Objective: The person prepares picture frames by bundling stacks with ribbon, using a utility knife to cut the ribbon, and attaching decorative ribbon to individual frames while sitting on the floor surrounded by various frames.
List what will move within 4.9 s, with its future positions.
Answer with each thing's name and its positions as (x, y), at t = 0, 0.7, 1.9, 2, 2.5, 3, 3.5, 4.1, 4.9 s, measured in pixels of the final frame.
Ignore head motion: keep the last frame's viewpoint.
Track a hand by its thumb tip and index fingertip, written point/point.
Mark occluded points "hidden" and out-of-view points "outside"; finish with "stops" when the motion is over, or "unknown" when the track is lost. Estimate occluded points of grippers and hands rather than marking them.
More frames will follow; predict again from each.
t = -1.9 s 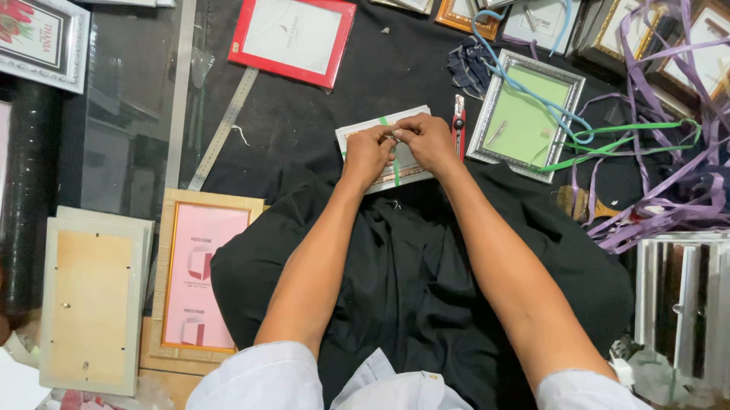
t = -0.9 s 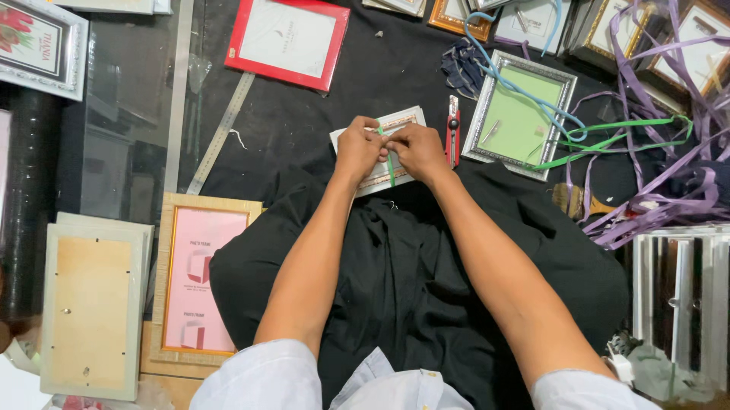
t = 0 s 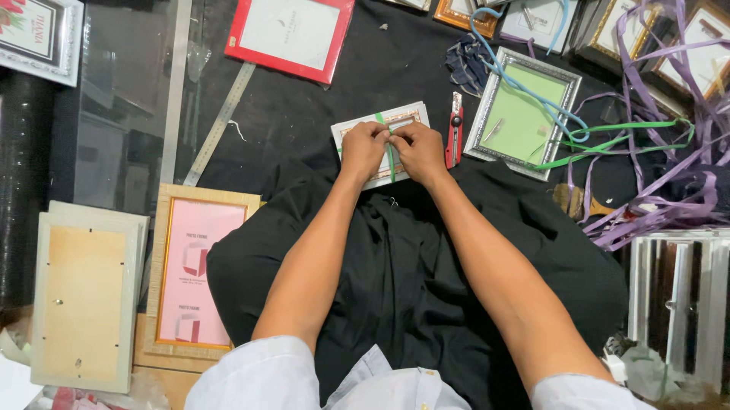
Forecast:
left hand: (386, 130)/(387, 126) (384, 137)/(384, 140) (378, 136)/(380, 140) (380, 136)/(382, 141) (376, 134)/(377, 135) stops
right hand: (392, 136)/(391, 133) (389, 135)/(391, 128) (405, 126)/(404, 125) (396, 122)/(396, 121) (397, 142)/(390, 127) (388, 129)/(391, 122) (398, 148)/(395, 137) (405, 140)/(400, 137) (392, 154)/(389, 153)

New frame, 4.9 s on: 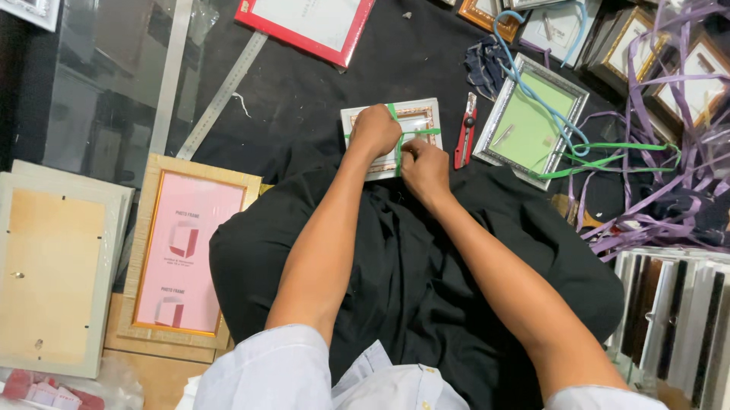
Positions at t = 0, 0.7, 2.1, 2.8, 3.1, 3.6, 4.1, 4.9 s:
left hand: (388, 128)/(390, 131) (390, 129)/(387, 124) (393, 128)/(393, 130) (399, 123)/(399, 126) (401, 138)/(402, 131) (406, 142)/(406, 143) (387, 137)/(395, 121) (401, 117)/(396, 130)
right hand: (405, 151)/(400, 149) (391, 156)/(395, 156) (412, 140)/(406, 140) (415, 126)/(411, 127) (404, 144)/(402, 148) (404, 134)/(402, 145) (404, 142)/(401, 144) (399, 138)/(396, 138)

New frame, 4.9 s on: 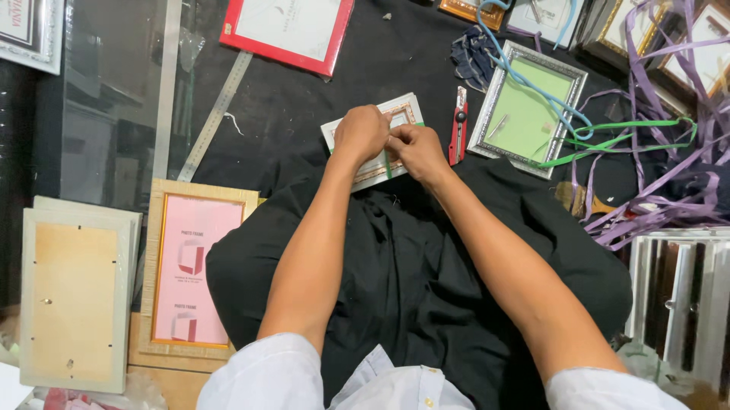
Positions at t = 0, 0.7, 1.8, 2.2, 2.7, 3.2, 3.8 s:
white frame stack tied with green ribbon: (376, 142) (401, 131) stops
left hand: (385, 118)/(383, 131) (397, 126)/(396, 124) (395, 125)/(394, 127) (402, 132)/(398, 128) (399, 128)/(392, 127) (391, 133)/(385, 122) (399, 126)/(395, 130)
right hand: (388, 139)/(385, 139) (404, 121)/(402, 124) (408, 124)/(403, 122) (410, 125)/(405, 124) (407, 125)/(404, 127) (412, 124)/(408, 124) (412, 128)/(413, 134)

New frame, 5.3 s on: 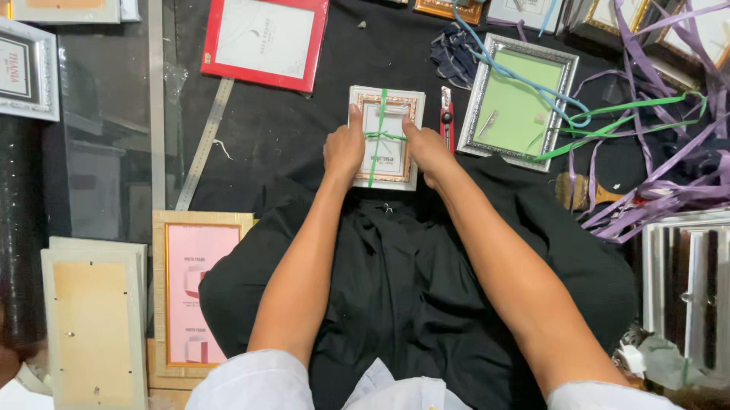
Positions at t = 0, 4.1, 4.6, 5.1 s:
left hand: (357, 102)/(356, 134) (379, 171)/(357, 150) (427, 194)/(410, 155) (470, 191)/(447, 140)

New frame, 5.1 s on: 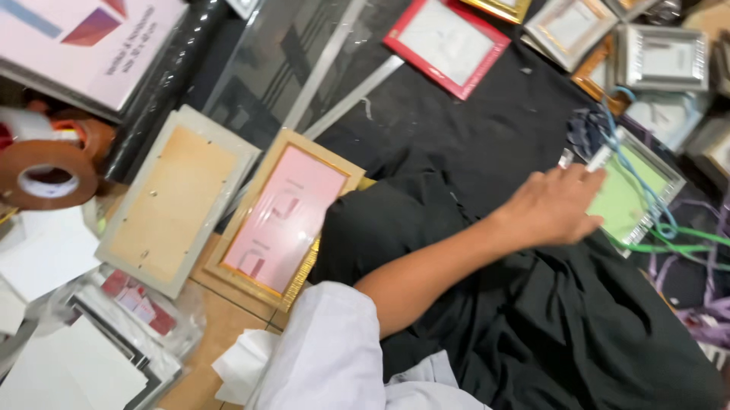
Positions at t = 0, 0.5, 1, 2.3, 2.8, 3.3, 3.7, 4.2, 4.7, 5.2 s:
gold picture frame: (497, 6) (497, 6) (497, 6) outside (520, 132) (503, 157) (499, 161) (503, 161) (501, 164) (500, 167)
left hand: (600, 223)/(600, 175) (594, 184)/(589, 135) (581, 185)/(576, 140) outside (536, 157)/(513, 166) (493, 132)/(477, 144) (494, 65)/(488, 67) outside outside outside
right hand: (655, 391)/(657, 369) (562, 213)/(558, 202) (528, 197)/(528, 184) (509, 170)/(502, 167) (554, 151)/(548, 144) (528, 167)/(526, 162) (528, 166)/(529, 171) (531, 170)/(534, 169) (529, 172)/(537, 173) (534, 171)/(529, 174)

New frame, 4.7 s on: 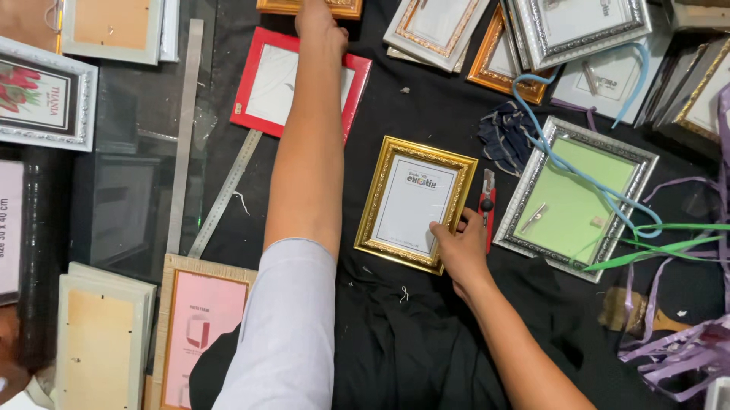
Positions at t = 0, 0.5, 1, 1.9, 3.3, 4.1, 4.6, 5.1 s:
gold picture frame: (416, 205) (417, 209) (499, 217) (687, 238) (499, 242) (431, 257) (489, 221) (424, 251)
orange picture frame: (308, 5) outside (353, 150) (414, 205) (323, 147) (327, 148) (340, 139) (350, 131)
orange picture frame: hidden hidden (360, 214) (411, 245) outside stops
left hand: outside/(316, 8) outside (339, 176)/(326, 180) (418, 267)/(409, 261) (267, 185)/(333, 162) (298, 186)/(339, 179) (333, 196)/(347, 156) (359, 206)/(332, 158)
right hand: (436, 223)/(454, 210) (443, 218)/(444, 217) (516, 200)/(526, 201) (663, 218)/(675, 217) (509, 209)/(513, 203) (451, 220)/(452, 215) (518, 196)/(513, 188) (448, 215)/(450, 215)

